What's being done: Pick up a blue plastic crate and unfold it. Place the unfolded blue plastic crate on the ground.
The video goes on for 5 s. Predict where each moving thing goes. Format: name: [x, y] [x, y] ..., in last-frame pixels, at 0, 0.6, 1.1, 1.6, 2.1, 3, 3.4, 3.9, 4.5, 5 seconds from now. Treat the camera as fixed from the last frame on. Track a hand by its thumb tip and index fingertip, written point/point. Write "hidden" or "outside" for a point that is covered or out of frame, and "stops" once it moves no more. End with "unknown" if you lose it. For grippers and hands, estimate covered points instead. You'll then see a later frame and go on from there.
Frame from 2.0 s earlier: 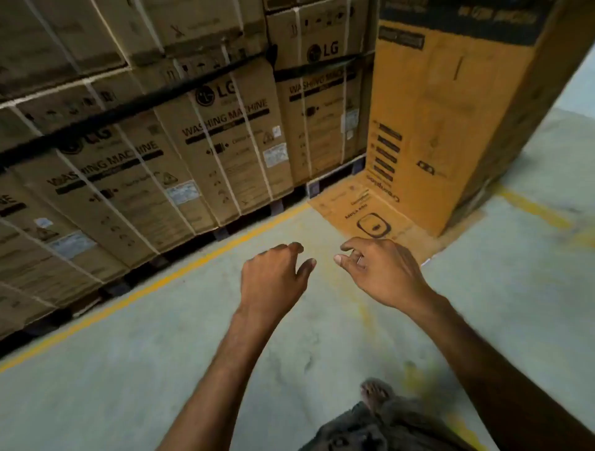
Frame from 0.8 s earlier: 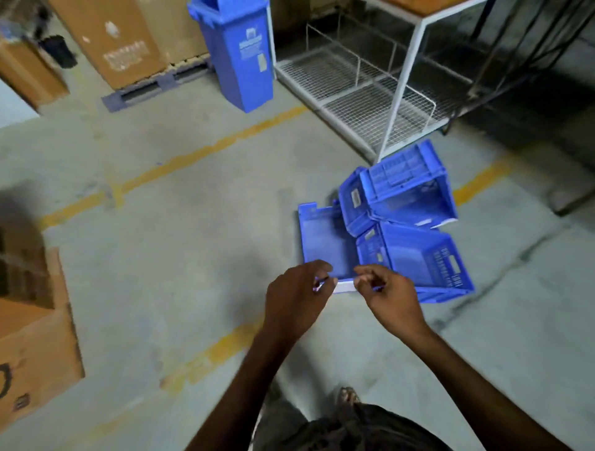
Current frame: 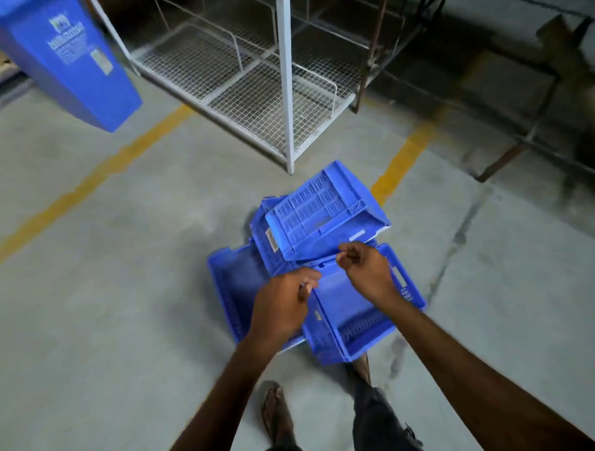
blue plastic crate with white edge: [326, 212] [325, 204] [302, 155] [146, 296] outside hidden hidden hidden outside outside
left hand: [308, 283]/[319, 279] [336, 229]/[331, 216] [308, 120]/[299, 117] [17, 240]/outside unknown
right hand: [337, 258]/[338, 252] [346, 199]/[350, 203] [325, 113]/[312, 94] [238, 332]/[224, 312] unknown

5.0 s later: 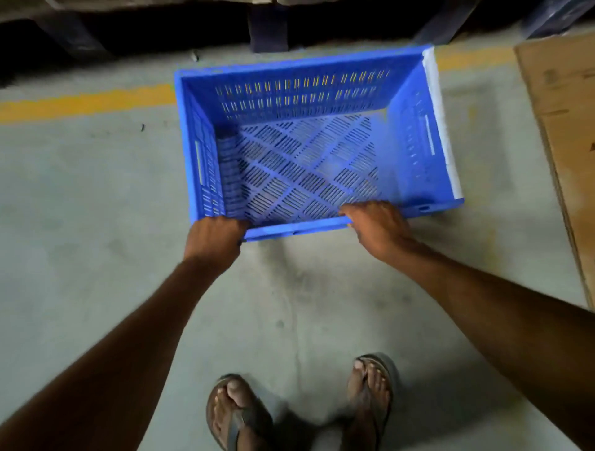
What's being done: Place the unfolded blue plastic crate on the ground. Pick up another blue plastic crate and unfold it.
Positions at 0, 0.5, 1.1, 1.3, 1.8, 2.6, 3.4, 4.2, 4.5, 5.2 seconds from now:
blue plastic crate with white edge: [318, 144] [324, 134] [321, 130] [330, 124] stops
left hand: [236, 239]/[242, 232] [244, 224]/[251, 221] [245, 238]/[243, 201] [213, 322]/[207, 264] unknown
right hand: [354, 224]/[348, 216] [368, 207]/[358, 205] [391, 207]/[379, 196] [485, 253]/[458, 238] unknown

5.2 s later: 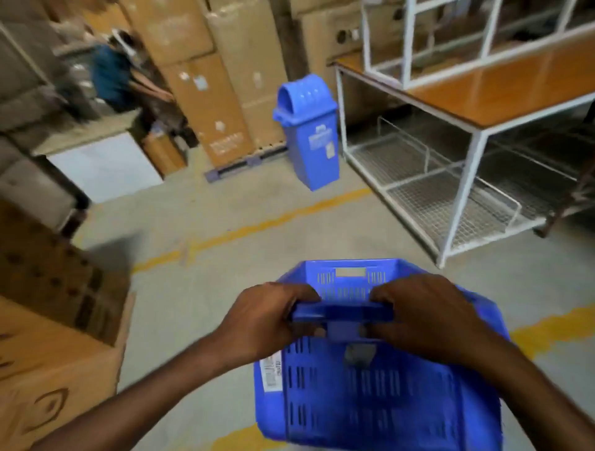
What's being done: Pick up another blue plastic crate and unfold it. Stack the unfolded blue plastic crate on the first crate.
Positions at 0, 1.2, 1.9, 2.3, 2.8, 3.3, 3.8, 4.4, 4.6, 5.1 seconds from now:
blue plastic crate with slotted sides: [377, 358] outside outside outside outside outside outside outside outside outside
left hand: [328, 332]/[320, 296] outside outside unknown
right hand: [360, 328]/[386, 312] outside outside outside outside outside outside outside outside outside

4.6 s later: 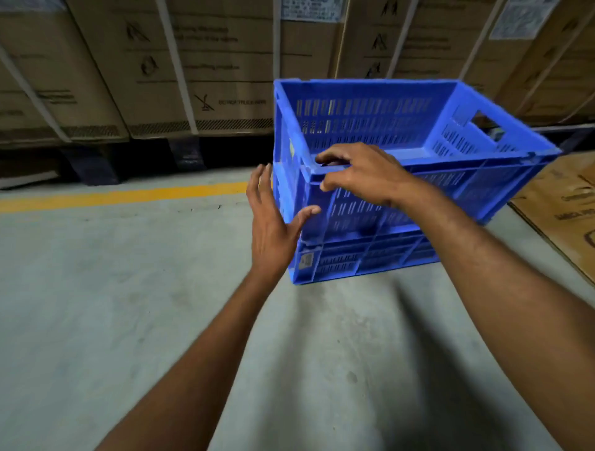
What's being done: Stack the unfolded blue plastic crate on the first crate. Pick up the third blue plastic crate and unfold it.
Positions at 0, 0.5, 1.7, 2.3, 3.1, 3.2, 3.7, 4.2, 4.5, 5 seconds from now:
blue plastic crate with slotted sides: [400, 158] [395, 155] [383, 158] [385, 166] [388, 140] stops
left hand: [317, 207]/[275, 172] [314, 249]/[286, 221] [371, 183]/[350, 166] [363, 184]/[343, 168] unknown
right hand: [317, 183]/[316, 164] [301, 167]/[318, 173] [410, 192]/[422, 165] [415, 190]/[421, 161] unknown

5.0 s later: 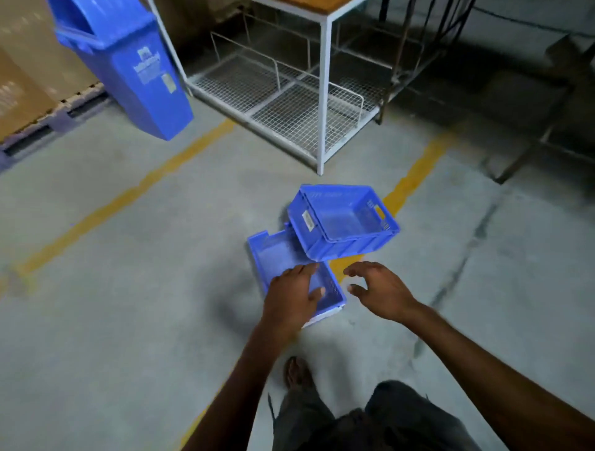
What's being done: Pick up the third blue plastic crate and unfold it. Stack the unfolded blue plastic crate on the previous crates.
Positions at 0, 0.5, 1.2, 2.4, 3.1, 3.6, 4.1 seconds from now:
blue plastic crate with barcode label: [342, 220] [342, 220] [337, 226] outside hidden hidden hidden
left hand: [321, 289]/[315, 265] [332, 241]/[332, 229] [335, 198]/[330, 193] unknown
right hand: [351, 287]/[346, 273] [352, 230]/[350, 224] [360, 213]/[364, 198] outside unknown

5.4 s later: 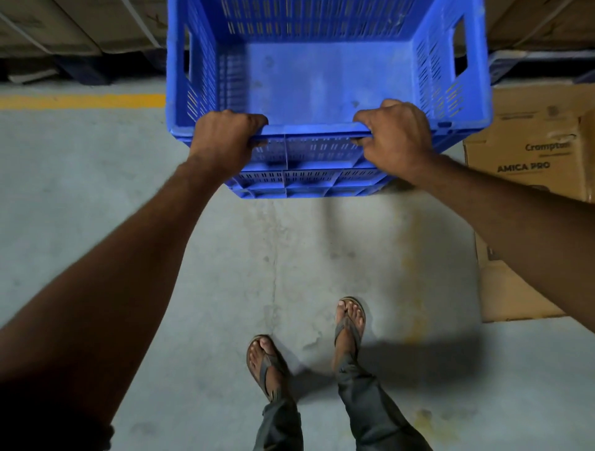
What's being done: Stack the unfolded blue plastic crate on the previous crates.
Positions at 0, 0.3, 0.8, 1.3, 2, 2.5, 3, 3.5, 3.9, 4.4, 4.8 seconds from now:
blue plastic crate with barcode label: [325, 79] [328, 81] [327, 72] [316, 57] [297, 65] [297, 80] [294, 94] [294, 92] [294, 86] [311, 73] [311, 73]
left hand: [256, 135]/[252, 128] [244, 148]/[232, 119] [177, 119]/[183, 103] [168, 117]/[186, 120] [210, 207]/[211, 198] [210, 176]/[208, 166] [205, 159]/[207, 164] [210, 179]/[209, 164] [211, 180]/[208, 163] [159, 237]/[165, 223] outside
right hand: [361, 139]/[363, 127] [343, 147]/[335, 115] [241, 146]/[231, 137] [222, 160]/[219, 133] [144, 104]/[174, 92] [211, 176]/[219, 180] [199, 163]/[210, 178] [203, 167]/[209, 180] [216, 179]/[217, 180] [237, 249]/[233, 231] outside

